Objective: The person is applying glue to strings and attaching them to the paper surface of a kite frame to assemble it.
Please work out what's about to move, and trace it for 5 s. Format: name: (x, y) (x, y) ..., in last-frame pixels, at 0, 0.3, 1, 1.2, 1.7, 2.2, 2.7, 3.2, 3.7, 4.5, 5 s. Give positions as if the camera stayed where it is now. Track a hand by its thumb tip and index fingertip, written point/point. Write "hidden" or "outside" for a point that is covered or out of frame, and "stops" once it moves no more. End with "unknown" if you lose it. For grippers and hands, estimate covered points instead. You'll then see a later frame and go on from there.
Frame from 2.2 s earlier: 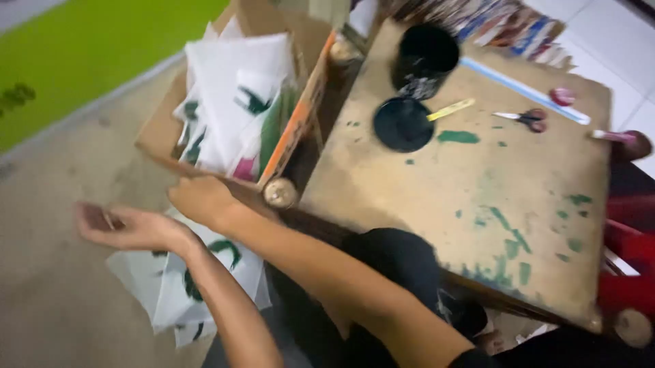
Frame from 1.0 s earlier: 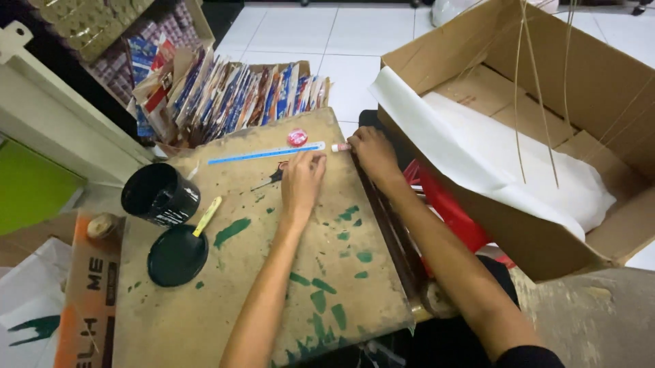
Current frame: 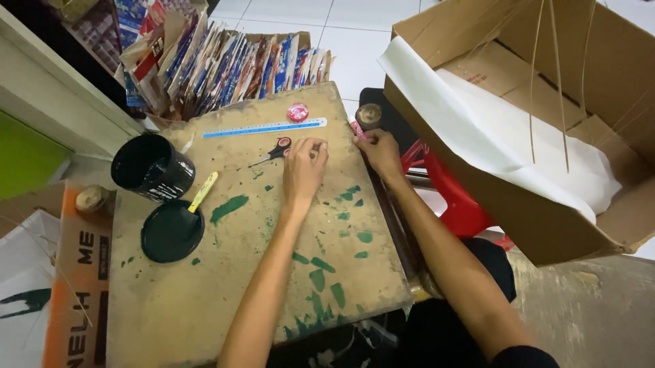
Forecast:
pink glue stick: (358, 131) (357, 130) (368, 111) (367, 111) (367, 112) (370, 118) (372, 124) (372, 124) (372, 124) (372, 124) (370, 117)
bamboo and string kite frame: hidden hidden hidden hidden hidden hidden (553, 83) (636, 4) (304, 203) (286, 254) (299, 267)
left hand: (325, 145)/(325, 146) (322, 145)/(323, 146) (322, 146)/(323, 147) (320, 146)/(323, 146) (319, 144)/(322, 144) (513, 110)/(507, 99) (555, 76)/(541, 79) outside (300, 226)/(302, 221) (260, 205)/(268, 195) (279, 207)/(286, 208)
right hand: (355, 141)/(363, 138) (354, 137)/(362, 137) (364, 117)/(369, 112) (365, 114)/(372, 111) (359, 127)/(375, 116) (570, 164)/(578, 149) (562, 91)/(564, 87) outside (310, 233)/(314, 231) (306, 310)/(310, 311) (347, 147)/(343, 140)

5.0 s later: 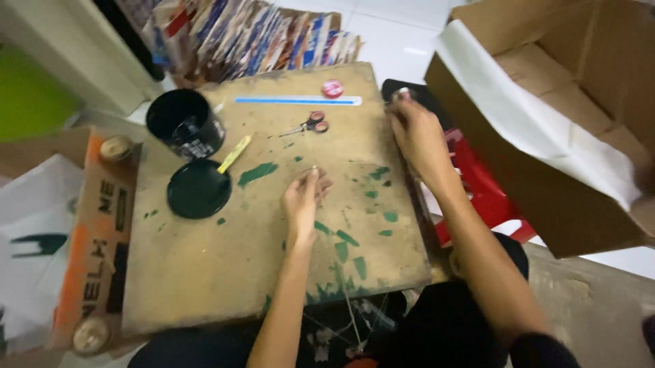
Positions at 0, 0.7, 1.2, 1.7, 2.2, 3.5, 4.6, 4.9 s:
pink glue stick: (405, 96) (358, 110) (337, 135) (330, 147) (340, 120) (340, 129) (328, 95) (337, 136)
bamboo and string kite frame: (327, 230) (314, 238) (310, 238) (316, 236) (324, 204) (322, 213) stops
left hand: (316, 169)/(318, 172) (307, 181)/(303, 187) (304, 179)/(297, 178) (302, 185)/(300, 183) (311, 161)/(307, 156) (308, 162)/(305, 161) (314, 167)/(312, 164) (311, 168)/(307, 164)
right hand: (388, 117)/(386, 111) (364, 112)/(359, 107) (333, 133)/(335, 138) (325, 147)/(325, 149) (324, 126)/(322, 107) (315, 144)/(318, 129) (306, 114)/(313, 102) (316, 150)/(319, 141)

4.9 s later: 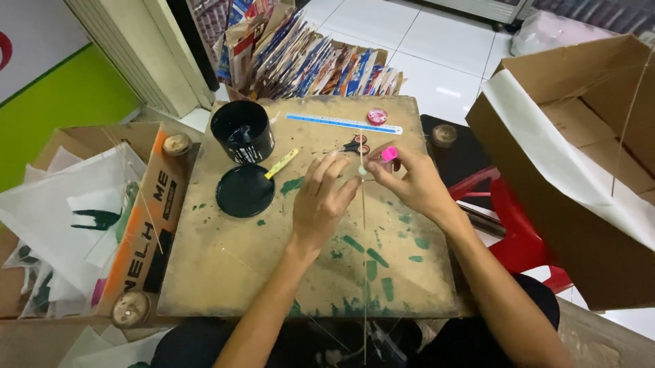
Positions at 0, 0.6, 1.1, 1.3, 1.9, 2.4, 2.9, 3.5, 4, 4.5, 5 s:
pink glue stick: (381, 159) (386, 168) (378, 163) (373, 166) (393, 171) (382, 179) (396, 194) (387, 216) (387, 214) (412, 203) (395, 170)
bamboo and string kite frame: (364, 225) (368, 230) (374, 230) (373, 230) (373, 231) (369, 231) (369, 229) (372, 218) (370, 215) (367, 218) (379, 219)
left hand: (357, 184)/(355, 180) (360, 183)/(357, 181) (361, 182)/(355, 183) (364, 185)/(356, 188) (361, 183)/(353, 188) (359, 183)/(350, 188) (362, 184)/(355, 186) (356, 189)/(353, 187) (366, 187)/(369, 187) (360, 190)/(364, 196) (383, 201)/(374, 186)
right hand: (368, 168)/(372, 160) (371, 177)/(368, 164) (370, 174)/(365, 160) (365, 179)/(364, 166) (379, 184)/(378, 173) (375, 189)/(373, 178) (385, 198)/(386, 184) (370, 215)/(380, 201) (369, 214)/(380, 198) (396, 204)/(404, 191) (381, 176)/(385, 161)

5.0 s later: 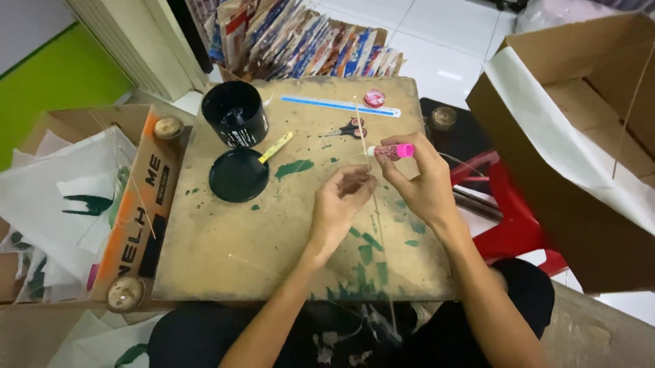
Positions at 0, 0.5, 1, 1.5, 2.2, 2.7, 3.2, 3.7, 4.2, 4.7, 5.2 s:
pink glue stick: (391, 151) (382, 159) (375, 165) (379, 172) (373, 189) (406, 178) (389, 160) (392, 161) (379, 167) (383, 164) (379, 172)
bamboo and string kite frame: (375, 201) (366, 204) (368, 205) (367, 200) (368, 200) (368, 195) (368, 183) (361, 174) (365, 168) (361, 165) (358, 168)
left hand: (379, 184)/(370, 169) (367, 178)/(357, 166) (369, 181)/(362, 170) (374, 188)/(361, 166) (373, 191)/(361, 163) (374, 187)/(359, 157) (373, 189)/(360, 164) (361, 187)/(358, 171) (364, 187)/(361, 173) (356, 178)/(357, 169) (357, 177)/(357, 169)
right hand: (376, 157)/(381, 142) (372, 168)/(371, 151) (369, 172)/(366, 156) (367, 178)/(368, 163) (368, 196)/(366, 182) (391, 187)/(394, 171) (369, 170)/(384, 145) (377, 165)/(382, 148) (375, 177)/(370, 163) stops

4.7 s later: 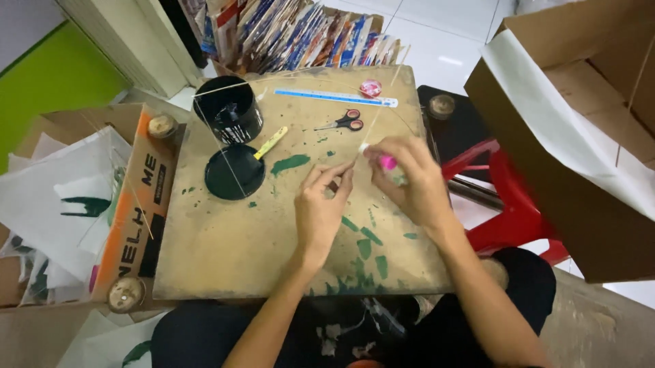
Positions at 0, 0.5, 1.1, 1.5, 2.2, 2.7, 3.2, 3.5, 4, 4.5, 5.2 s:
pink glue stick: (379, 157) (375, 165) (371, 169) (374, 173) (371, 174) (372, 174) (371, 158) (368, 164) (383, 152) (363, 178) (366, 176)
bamboo and string kite frame: (356, 158) (353, 162) (350, 159) (354, 165) (354, 170) (353, 170) (352, 168) (354, 170) (346, 167) stops
left hand: (352, 172)/(352, 162) (353, 171)/(353, 163) (347, 178)/(347, 163) (350, 177)/(353, 161) (349, 177)/(347, 178) (346, 178)/(346, 181) (346, 176)/(345, 181) (347, 176)/(344, 179) (326, 176)/(327, 173) (332, 177)/(331, 179) (333, 178)/(335, 180)
right hand: (373, 166)/(369, 148) (370, 170)/(366, 153) (366, 174)/(365, 158) (367, 177)/(366, 162) (365, 180)/(364, 163) (365, 180)/(364, 163) (364, 167)/(377, 156) (363, 169)/(374, 163) (377, 155)/(389, 146) (351, 181)/(358, 168) (355, 181)/(360, 168)

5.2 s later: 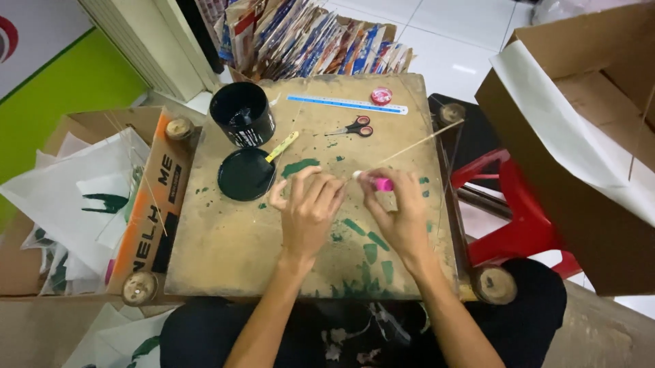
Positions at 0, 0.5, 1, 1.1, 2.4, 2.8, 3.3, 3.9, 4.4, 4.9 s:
pink glue stick: (374, 181) (389, 174) (401, 168) (395, 176) (365, 179) (377, 171) (373, 171) (364, 116) (365, 88) (352, 80)
bamboo and string kite frame: (356, 176) (357, 175) (359, 174) (360, 173) (349, 169) (350, 168) (350, 168) (340, 95) (331, 76) (323, 61)
left hand: (340, 183)/(342, 185) (339, 184)/(343, 184) (338, 185)/(339, 185) (339, 184)/(338, 184) (331, 183)/(334, 180) (331, 184)/(334, 181) (331, 180)/(333, 179) (311, 117)/(312, 116) (301, 99)/(299, 99) (293, 83)/(294, 78)
right hand: (362, 186)/(367, 173) (374, 180)/(385, 169) (386, 172)/(402, 163) (381, 180)/(397, 168) (354, 181)/(353, 167) (370, 174)/(368, 160) (361, 177)/(363, 161) (349, 115)/(354, 98) (345, 93)/(353, 69) (336, 79)/(334, 60)

